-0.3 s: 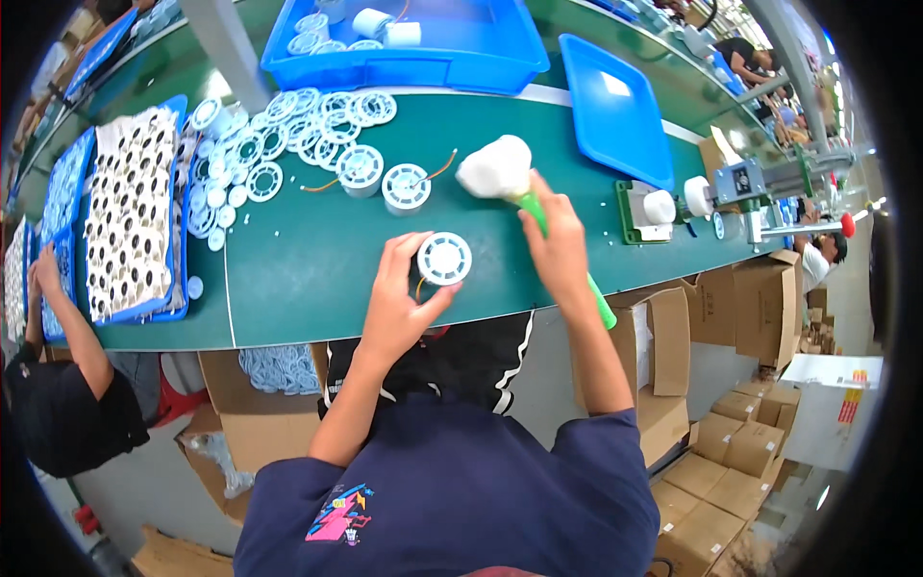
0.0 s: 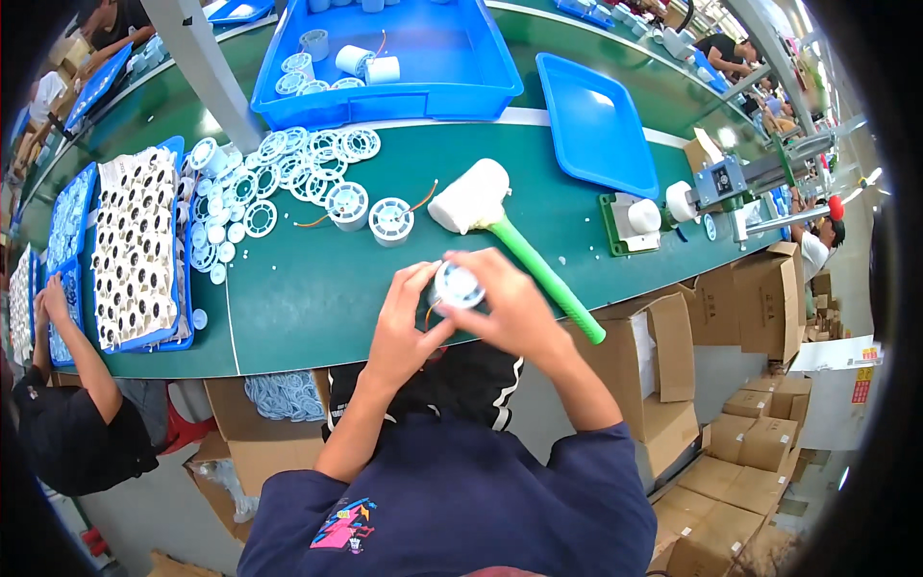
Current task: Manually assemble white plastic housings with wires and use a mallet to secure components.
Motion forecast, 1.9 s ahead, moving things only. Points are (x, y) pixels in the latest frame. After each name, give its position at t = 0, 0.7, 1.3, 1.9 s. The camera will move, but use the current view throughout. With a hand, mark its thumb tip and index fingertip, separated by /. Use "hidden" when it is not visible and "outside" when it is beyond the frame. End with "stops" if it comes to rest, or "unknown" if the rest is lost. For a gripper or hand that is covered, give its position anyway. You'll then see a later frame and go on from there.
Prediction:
white plastic housing with wire: (457, 286) (592, 151) (583, 158) (583, 158)
white plastic housing with wire: (391, 221) (416, 248) (433, 254) hidden
left hand: (459, 319)/(433, 266) (442, 259)/(400, 209) (458, 267)/(438, 218) (471, 259)/(449, 210)
right hand: (445, 311)/(450, 259) (573, 147)/(594, 132) (222, 247)/(216, 200) (240, 201)/(249, 188)

